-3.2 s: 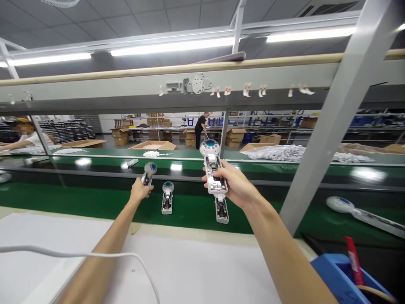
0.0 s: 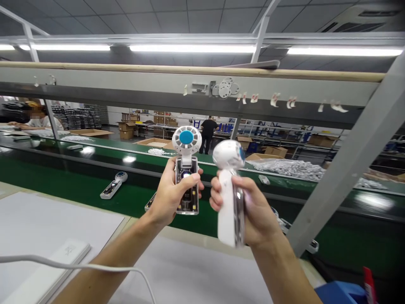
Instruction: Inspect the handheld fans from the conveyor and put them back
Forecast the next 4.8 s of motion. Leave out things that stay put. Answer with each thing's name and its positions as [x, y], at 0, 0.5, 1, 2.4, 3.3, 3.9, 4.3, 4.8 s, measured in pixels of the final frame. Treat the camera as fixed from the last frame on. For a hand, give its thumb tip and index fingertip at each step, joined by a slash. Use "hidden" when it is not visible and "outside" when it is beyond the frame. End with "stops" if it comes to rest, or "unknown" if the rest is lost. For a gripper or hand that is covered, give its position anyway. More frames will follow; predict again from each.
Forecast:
white handheld fan: [187, 171] [79, 154] [179, 173] [88, 179] stops
white handheld fan: [230, 193] [228, 185] [228, 180] [193, 205] stops
white handheld fan: [151, 203] [151, 203] [151, 203] [136, 171] [192, 161] [188, 159] stops
white handheld fan: [291, 231] [291, 231] [291, 231] [226, 191] [231, 169] [228, 167] [230, 168] [232, 167]
left hand: [201, 173]/[188, 160] [124, 148]/[119, 151] [184, 175]/[180, 166] [144, 172]/[143, 176] [198, 178]/[188, 150] [196, 176]/[186, 151] [198, 182]/[184, 151] [195, 177]/[184, 152]

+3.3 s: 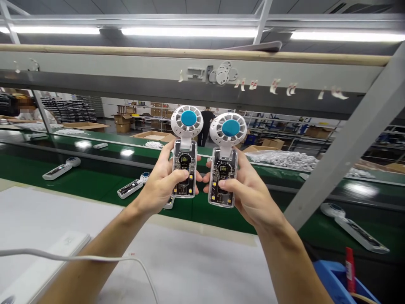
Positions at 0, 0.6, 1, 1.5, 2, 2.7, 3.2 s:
white handheld fan: [185, 152] [182, 151] [182, 152] [180, 151] [179, 151] [118, 152] [154, 171]
white handheld fan: [225, 160] [225, 160] [226, 160] [228, 160] [231, 158] [237, 176] [242, 193]
left hand: [193, 170]/[184, 143] [191, 168]/[182, 143] [194, 174]/[179, 144] [190, 169]/[180, 144] [191, 167]/[181, 146] [149, 149]/[141, 154] [171, 163]/[161, 160]

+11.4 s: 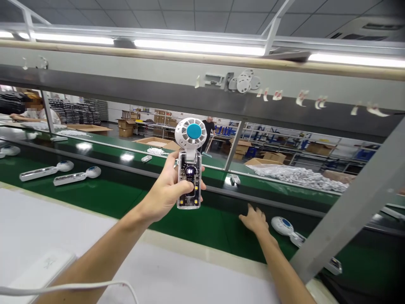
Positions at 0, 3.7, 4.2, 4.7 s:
white handheld fan: [190, 164] hidden [214, 193] [181, 209]
white handheld fan: [301, 241] [317, 171] [321, 173] [303, 178]
right hand: [242, 214]/[249, 205] [292, 191]/[290, 160] [293, 194]/[289, 159] [287, 203]/[275, 154]

